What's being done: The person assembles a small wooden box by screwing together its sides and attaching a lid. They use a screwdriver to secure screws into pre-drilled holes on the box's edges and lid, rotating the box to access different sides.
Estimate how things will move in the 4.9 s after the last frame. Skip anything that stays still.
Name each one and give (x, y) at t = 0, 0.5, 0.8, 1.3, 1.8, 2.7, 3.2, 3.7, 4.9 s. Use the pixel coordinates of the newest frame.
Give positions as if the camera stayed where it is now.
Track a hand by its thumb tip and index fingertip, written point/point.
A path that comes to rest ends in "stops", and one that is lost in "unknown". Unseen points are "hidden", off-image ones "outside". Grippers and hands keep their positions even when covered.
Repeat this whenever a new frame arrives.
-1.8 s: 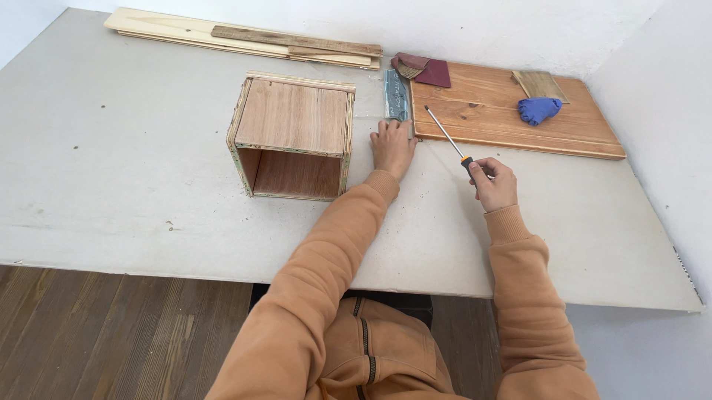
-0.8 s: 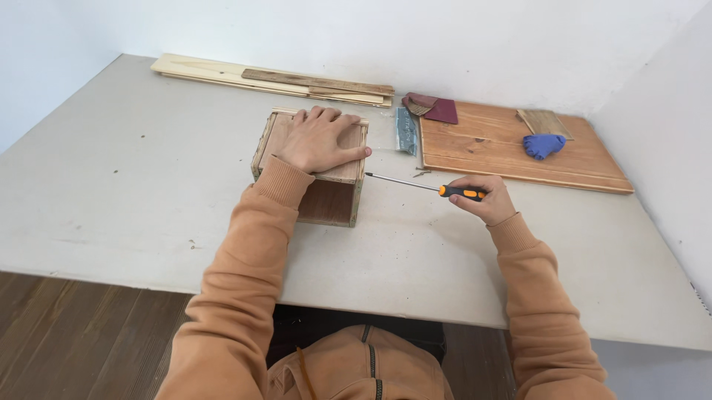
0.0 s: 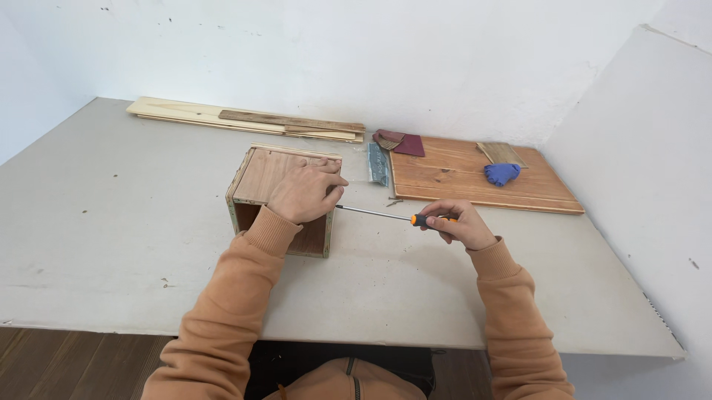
left hand: (343, 189)/(347, 186) (336, 183)/(341, 182) (335, 185)/(342, 181) (335, 187)/(344, 183) (332, 185)/(342, 182) (333, 186)/(342, 181) (332, 185)/(342, 181) (333, 186)/(339, 186) (328, 211)/(332, 210)
right hand: (425, 220)/(420, 214) (422, 219)/(425, 211) (423, 220)/(433, 205) (437, 212)/(437, 208) (428, 222)/(449, 195) (440, 212)/(439, 199) (438, 216)/(441, 200) (437, 218)/(445, 199) (439, 217)/(447, 201)

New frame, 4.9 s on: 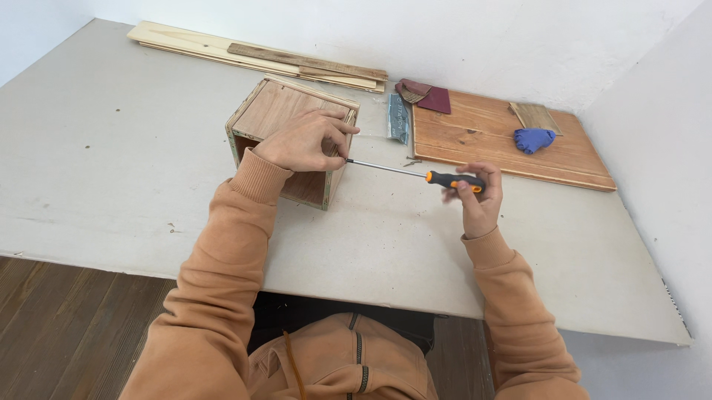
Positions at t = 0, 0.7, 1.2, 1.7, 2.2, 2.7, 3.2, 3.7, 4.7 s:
black and orange screwdriver: (422, 176) (422, 179) (430, 178) (476, 140) (468, 150) (433, 149) stops
small metal screw: (345, 160) (344, 161) (347, 159) (372, 161) (394, 163) (414, 165) stops
left hand: (341, 165)/(346, 163) (341, 164)/(346, 164) (345, 163)/(346, 162) (406, 202)/(407, 200) (406, 179)/(411, 176) (360, 145)/(367, 101) (353, 139)/(368, 123) stops
right hand: (462, 181)/(473, 164) (458, 182)/(462, 170) (463, 181)/(466, 173) (510, 161)/(503, 155) (503, 164)/(496, 160) (468, 153)/(467, 152) (464, 143)/(465, 143) (464, 144)/(464, 146) (467, 148)/(463, 149)

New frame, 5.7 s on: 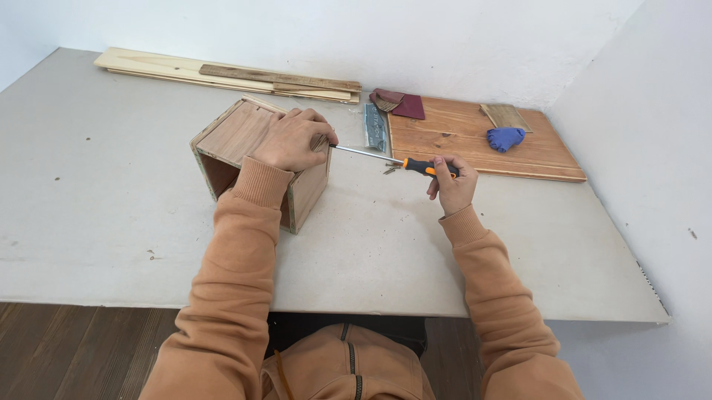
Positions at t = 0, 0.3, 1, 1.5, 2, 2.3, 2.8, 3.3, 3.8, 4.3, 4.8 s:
left hand: (320, 157)/(333, 147) (319, 158)/(334, 144) (318, 158)/(333, 143) (318, 157)/(332, 143) (317, 157)/(336, 128) (318, 157)/(329, 127) (319, 155)/(329, 128) (323, 147)/(330, 129) (324, 148)/(333, 130) stops
right hand: (438, 157)/(431, 160) (439, 158)/(431, 161) (431, 164)/(432, 165) (420, 170)/(432, 160) (416, 175)/(432, 159) (419, 171)/(445, 150) (427, 170)/(447, 152) (434, 166)/(445, 153) (442, 163)/(444, 154) (437, 168)/(450, 157) (430, 172)/(449, 155)

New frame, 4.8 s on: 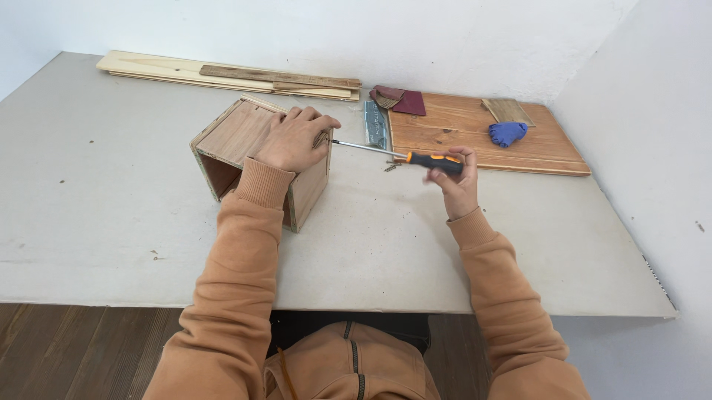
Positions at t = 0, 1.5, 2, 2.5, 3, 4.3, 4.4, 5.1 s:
small plywood box: (260, 161) (257, 161) (258, 159) (277, 144) (277, 138) (297, 140) (295, 141) (290, 142)
black and orange screwdriver: (403, 156) (449, 139) (424, 154) (414, 159) (394, 166) (409, 170) (406, 172) (394, 179)
left hand: (325, 147)/(335, 129) (387, 171)/(394, 165) (337, 161)/(321, 122) (311, 175)/(323, 140) (272, 131)/(245, 126) (284, 128)/(265, 127) (281, 129)/(262, 128) (264, 131)/(251, 125)
right hand: (432, 168)/(451, 150) (477, 150)/(482, 150) (452, 158)/(456, 157) (444, 161)/(447, 159) (428, 166)/(429, 162) (441, 169)/(447, 168) (439, 169)/(443, 170) (421, 183)/(423, 180)

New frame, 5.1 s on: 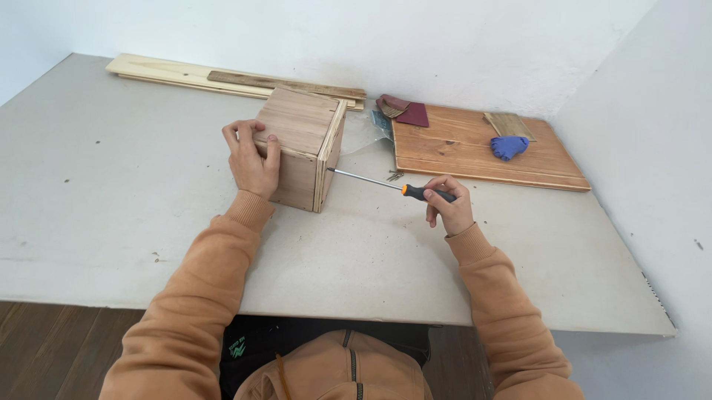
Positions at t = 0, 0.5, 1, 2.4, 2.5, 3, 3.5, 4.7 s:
left hand: (272, 136)/(260, 130) (271, 139)/(267, 130) (327, 174)/(322, 139) (323, 173)/(320, 138) stops
right hand: (425, 193)/(427, 190) (421, 195)/(424, 189) (428, 194)/(427, 190) (424, 199)/(427, 215) (427, 194)/(425, 213) (421, 198)/(435, 178) stops

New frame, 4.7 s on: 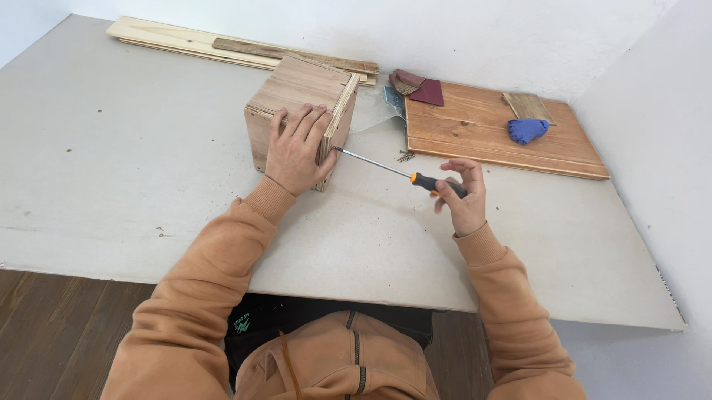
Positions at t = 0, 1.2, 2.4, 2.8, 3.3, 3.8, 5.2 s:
black and orange screwdriver: (408, 176) (466, 143) (405, 185) (402, 188) (393, 192) (385, 201) (379, 200)
small metal screw: (336, 148) hidden (389, 156) stops
left hand: (333, 150)/(331, 115) (348, 154)/(352, 152) (299, 138)/(258, 90) (313, 150)/(274, 110) (310, 145)/(264, 110) (328, 154)/(301, 108) (322, 151)/(316, 116)
right hand: (438, 181)/(452, 162) (505, 161)/(499, 159) (441, 180)/(442, 183) (436, 181)/(437, 185) (424, 189)/(419, 196) (407, 205)/(405, 217) (396, 212)/(397, 203)

